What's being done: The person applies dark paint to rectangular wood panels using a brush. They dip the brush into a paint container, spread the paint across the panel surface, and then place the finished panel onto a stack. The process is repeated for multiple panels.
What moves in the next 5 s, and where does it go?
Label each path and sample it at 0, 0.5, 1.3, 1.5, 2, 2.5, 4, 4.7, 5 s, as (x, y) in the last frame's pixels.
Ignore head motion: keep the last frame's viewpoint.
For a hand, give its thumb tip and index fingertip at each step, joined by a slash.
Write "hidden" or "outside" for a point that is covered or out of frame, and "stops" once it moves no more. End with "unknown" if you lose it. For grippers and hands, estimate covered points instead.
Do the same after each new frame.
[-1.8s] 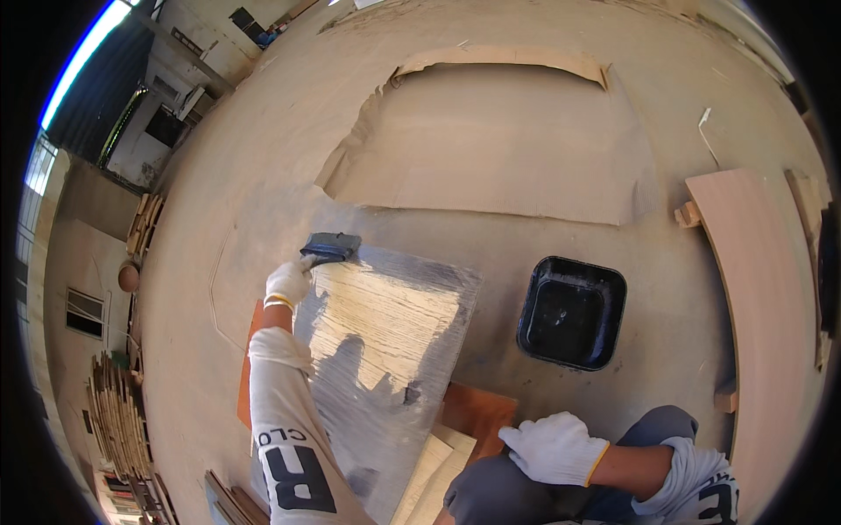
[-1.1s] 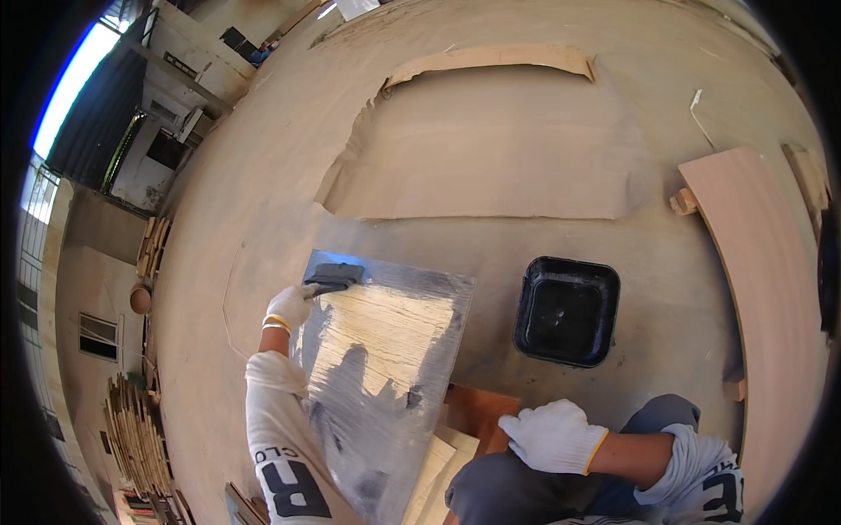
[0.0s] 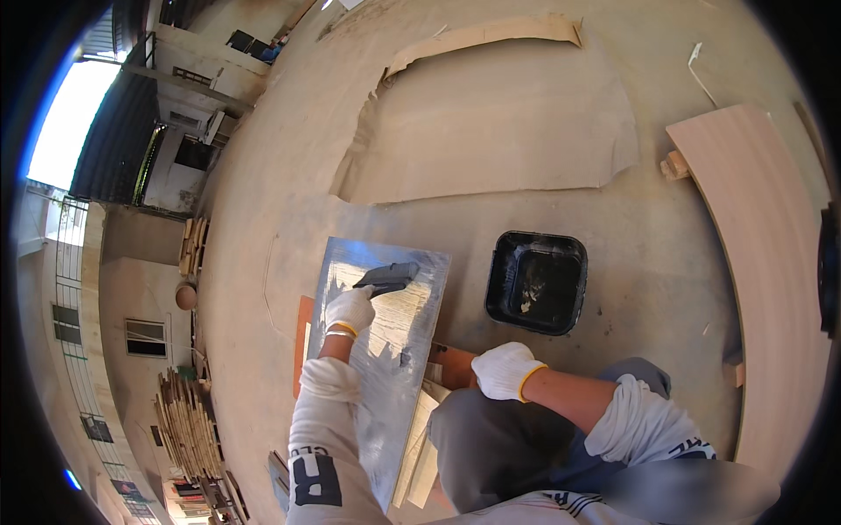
wide blue paint brush: (384, 280) (418, 308) (408, 327) (423, 284) (548, 274) (546, 262) (377, 280) (420, 313) (374, 321)
left hand: (377, 298)/(385, 288) (407, 333)/(409, 322) (403, 422)/(395, 407) (367, 480)/(358, 465) (352, 493)/(343, 480) outside/(349, 519) (342, 464)/(329, 451) (358, 476)/(341, 463) (370, 477)/(351, 462)
right hand: (493, 375)/(496, 374) (498, 365)/(502, 363) (440, 320)/(424, 309) (459, 280)/(456, 258) (571, 272)/(575, 267) (572, 252)/(570, 256) (404, 276)/(407, 274) (439, 315)/(434, 303) (386, 307)/(384, 301)

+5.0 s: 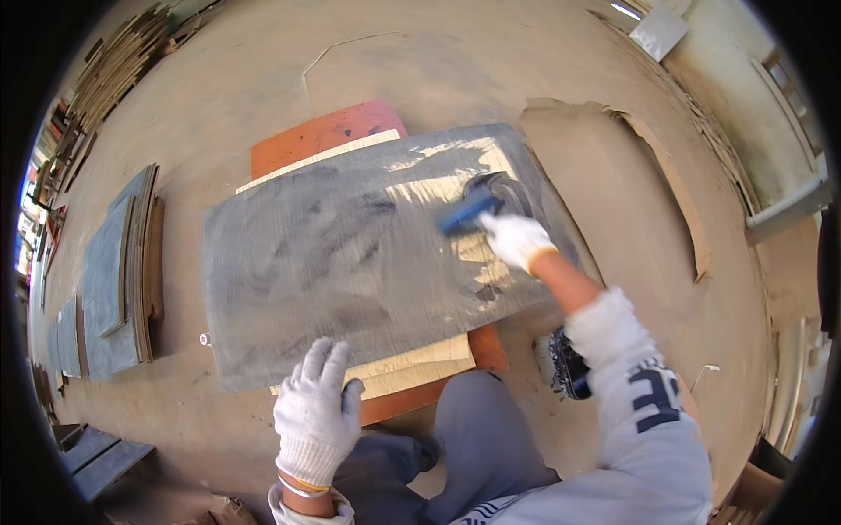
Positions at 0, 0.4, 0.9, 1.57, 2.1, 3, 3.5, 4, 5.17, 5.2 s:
wide blue paint brush: (470, 215) (455, 194) (477, 155) (474, 158) (415, 217) (470, 282) (545, 271) (520, 289) (486, 314) (470, 321)
left hand: (352, 385)/(343, 346) (365, 396)/(357, 358) (387, 404)/(377, 380) (396, 402)/(390, 371) (389, 403)/(382, 373) (400, 394)/(399, 359) (383, 389)/(377, 358) (386, 387)/(384, 355) (388, 398)/(385, 365) (387, 398)/(385, 365)
right hand: (506, 230)/(498, 218) (494, 210)/(481, 196) (482, 174)/(473, 166) (490, 167)/(482, 162) (454, 219)/(440, 210) (505, 302)/(489, 283) (555, 306)/(550, 290) (537, 316)/(532, 298) (515, 347)/(511, 319) (505, 352)/(501, 325)

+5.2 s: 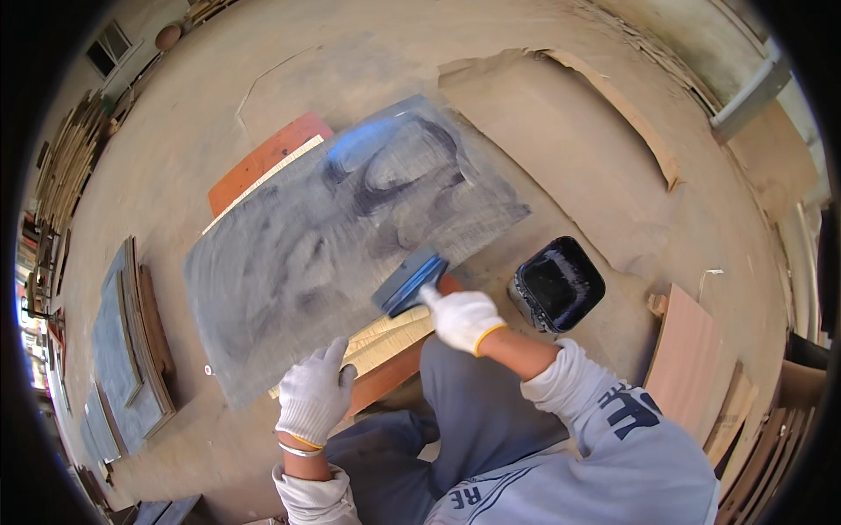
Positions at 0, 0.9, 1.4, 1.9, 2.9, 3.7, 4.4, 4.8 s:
wide blue paint brush: (413, 286) (403, 298) (377, 260) (464, 176) (394, 136) (366, 146) (370, 226) (389, 210)
left hand: (347, 372)/(337, 344) (348, 362)/(338, 333) (345, 364)/(334, 336) (345, 370)/(332, 337) (346, 380)/(329, 351) (357, 370)/(340, 343) (351, 386)/(331, 364) (358, 381)/(341, 363)
right hand: (455, 304)/(446, 281) (440, 319)/(435, 307) (400, 260)/(400, 256) (479, 197)/(476, 181) (430, 135)/(409, 124) (390, 155)/(372, 148) (407, 229)/(383, 213) (424, 204)/(407, 198)

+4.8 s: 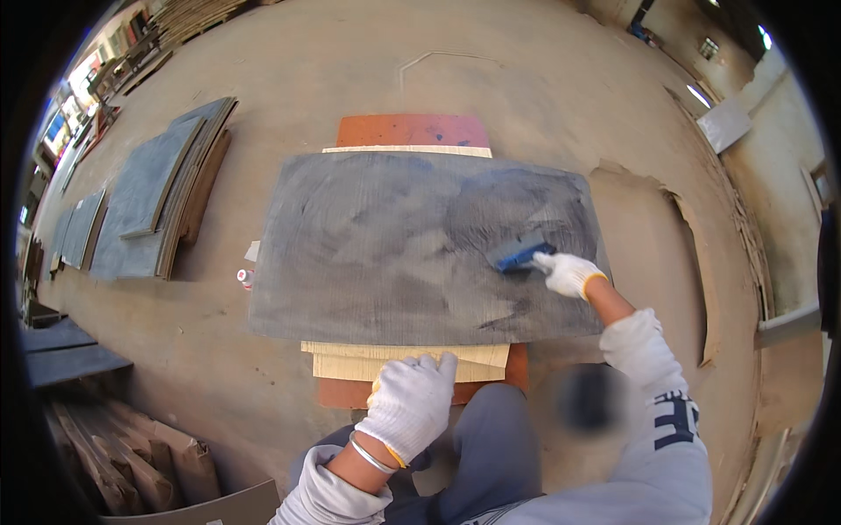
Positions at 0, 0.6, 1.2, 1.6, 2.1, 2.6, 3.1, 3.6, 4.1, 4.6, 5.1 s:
wide blue paint brush: (524, 256) (457, 219) (621, 340) (603, 405) (608, 387) (609, 381) hidden hidden hidden hidden hidden
large rectangular dark-painted wood panel: (428, 248) (428, 248) (428, 248) (428, 248) (428, 248) (428, 248) (441, 244) (439, 261) (402, 202) (229, 172) (102, 342)
left hand: (442, 391)/(439, 366) (460, 386)/(455, 368) (434, 371)/(435, 347) (413, 351)/(414, 322) (315, 333)/(309, 307) (266, 346)/(266, 339) (251, 298)/(258, 308) (253, 302)/(272, 315) (204, 380)/(227, 364) (223, 457)/(230, 427) outside
right hand: (558, 273)/(543, 257) (492, 235)/(472, 215) (640, 369)/(630, 342) (613, 434)/(608, 424) (596, 413)/(595, 410) (600, 400)/(600, 399) (570, 326)/(551, 323) (576, 329)/(556, 319) (600, 283)/(567, 274) (551, 88)/(497, 87) (211, 203)/(192, 199)

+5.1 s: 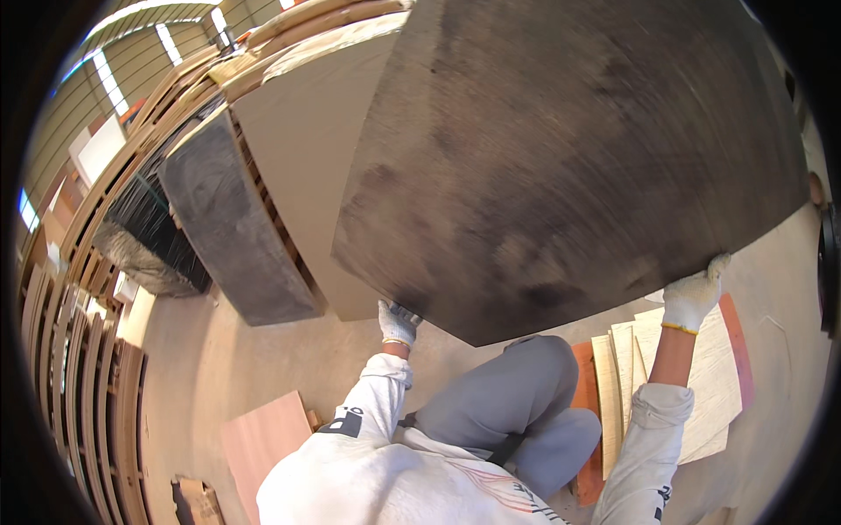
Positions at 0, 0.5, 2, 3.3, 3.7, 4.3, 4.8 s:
large rectangular dark-painted wood panel: (565, 151) (432, 144) (369, 185) (338, 191) hidden hidden hidden
left hand: (380, 297)/(402, 293) (347, 330)/(371, 322) (364, 335)/(391, 331) (387, 324)/(388, 329) (564, 298)/(573, 286) (626, 388)/(647, 366) (624, 387)/(651, 374)
right hand: (728, 254)/(712, 233) (619, 165)/(594, 151) (443, 128)/(445, 131) (602, 419)/(617, 414) outside outside outside

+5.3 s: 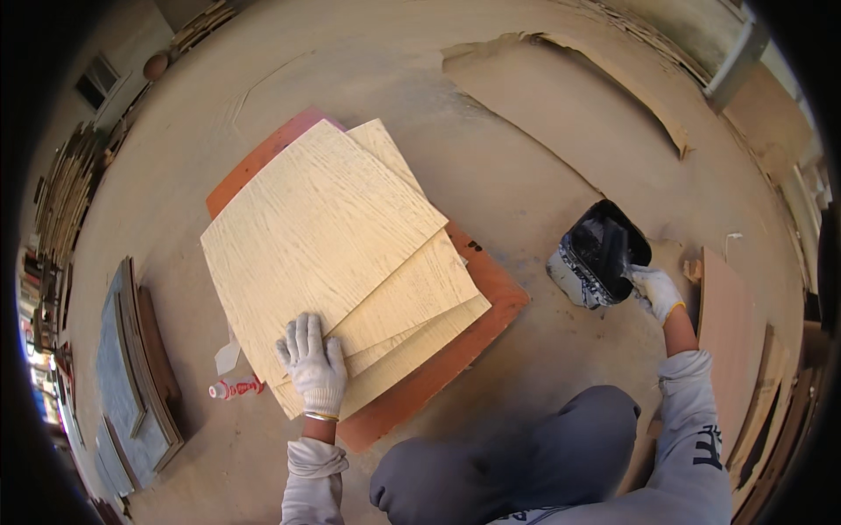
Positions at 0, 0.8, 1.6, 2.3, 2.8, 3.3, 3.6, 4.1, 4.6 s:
wide blue paint brush: (618, 255) (624, 252) (433, 213) (299, 206) (322, 186) (314, 174) (309, 202) (370, 193) (390, 208)
squarish light wood-grain panel: (317, 236) (307, 240) (334, 271) (324, 274) stops
left hand: (333, 345)/(305, 321) (274, 350)/(255, 351) (347, 399)/(317, 387) (338, 379)/(290, 362) (341, 382)/(292, 364) (345, 382)/(295, 363) (343, 385)/(295, 370) (342, 383)/(294, 367) (332, 378)/(288, 364)
right hand: (631, 274)/(623, 268) (641, 277)/(633, 277) (500, 251)/(487, 224) (329, 217)/(331, 209) (350, 206)/(350, 195) (332, 188)/(333, 180) (328, 217)/(326, 206) (403, 208)/(399, 193) (428, 227)/(425, 214)

